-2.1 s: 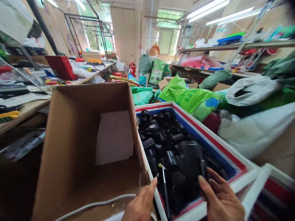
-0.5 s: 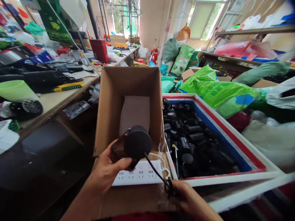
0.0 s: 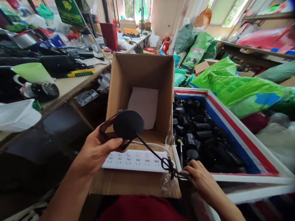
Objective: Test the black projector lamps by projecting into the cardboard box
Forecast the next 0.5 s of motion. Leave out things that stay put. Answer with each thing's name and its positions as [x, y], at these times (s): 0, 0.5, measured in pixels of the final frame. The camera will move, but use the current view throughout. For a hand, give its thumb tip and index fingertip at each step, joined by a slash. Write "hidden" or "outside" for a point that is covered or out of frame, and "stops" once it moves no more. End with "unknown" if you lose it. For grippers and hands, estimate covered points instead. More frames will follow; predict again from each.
right hand: [184, 171]/[184, 177] [163, 160]/[161, 160]

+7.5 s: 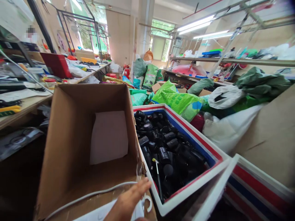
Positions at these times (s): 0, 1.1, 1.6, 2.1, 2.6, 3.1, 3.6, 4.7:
black projector lamp with cord: hidden hidden hidden [160, 181] outside outside outside [80, 208]

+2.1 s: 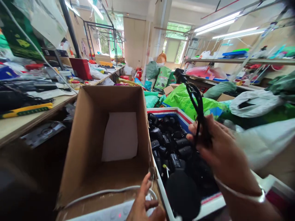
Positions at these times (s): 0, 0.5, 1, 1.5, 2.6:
black projector lamp with cord: [183, 195] outside outside outside [97, 205]
left hand: [161, 208]/[150, 173] outside outside outside outside/[68, 213]
right hand: [207, 115]/[196, 125] [150, 154]/[150, 157] [198, 147]/[180, 134] [172, 169]/[171, 147] [138, 210]/[142, 218]

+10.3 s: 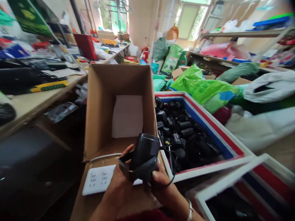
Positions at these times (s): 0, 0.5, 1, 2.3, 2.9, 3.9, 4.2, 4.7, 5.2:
black projector lamp with cord: [145, 157] [143, 157] [155, 158] [150, 162] [217, 204] [206, 205] [208, 207] [186, 175] [170, 163]
small yellow-tipped mallet: [170, 156] [170, 156] [170, 156] hidden [278, 220] outside outside [195, 163] [177, 161]
left hand: [138, 166]/[135, 146] [144, 164]/[131, 145] [154, 165]/[142, 143] [150, 171]/[142, 151] [215, 217]/[207, 186] [206, 216]/[197, 186] [207, 219]/[198, 187] [175, 166]/[189, 179] [162, 157]/[178, 170]
right hand: [153, 174]/[142, 172] [175, 156]/[173, 151] [153, 175]/[152, 161] unknown

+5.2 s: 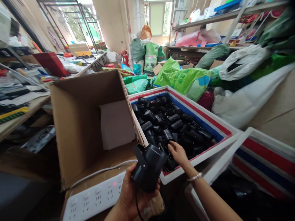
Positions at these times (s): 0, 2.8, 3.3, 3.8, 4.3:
black projector lamp with cord: hidden hidden hidden [176, 130] [138, 170]
right hand: [168, 144]/[169, 141] [203, 135]/[205, 134] unknown

